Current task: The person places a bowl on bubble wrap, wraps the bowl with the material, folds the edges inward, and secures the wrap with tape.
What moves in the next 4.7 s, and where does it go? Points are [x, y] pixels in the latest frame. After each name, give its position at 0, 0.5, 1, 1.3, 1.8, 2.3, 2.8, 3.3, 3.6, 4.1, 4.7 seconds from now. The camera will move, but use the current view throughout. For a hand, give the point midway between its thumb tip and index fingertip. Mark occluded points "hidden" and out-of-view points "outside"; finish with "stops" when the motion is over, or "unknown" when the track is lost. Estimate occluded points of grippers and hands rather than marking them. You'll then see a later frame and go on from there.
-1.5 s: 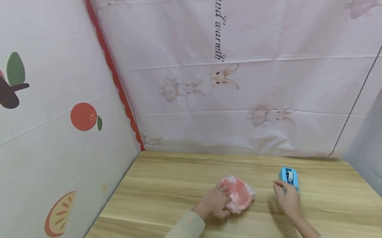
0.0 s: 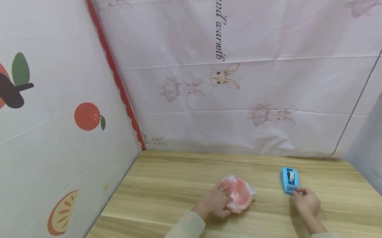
strip of clear tape: [294, 189] [296, 189] [294, 188] [282, 185] [248, 183] hidden hidden hidden hidden hidden hidden
right hand: [293, 191] [297, 192] [292, 190] [278, 185] [244, 183] [234, 191] [233, 195] stops

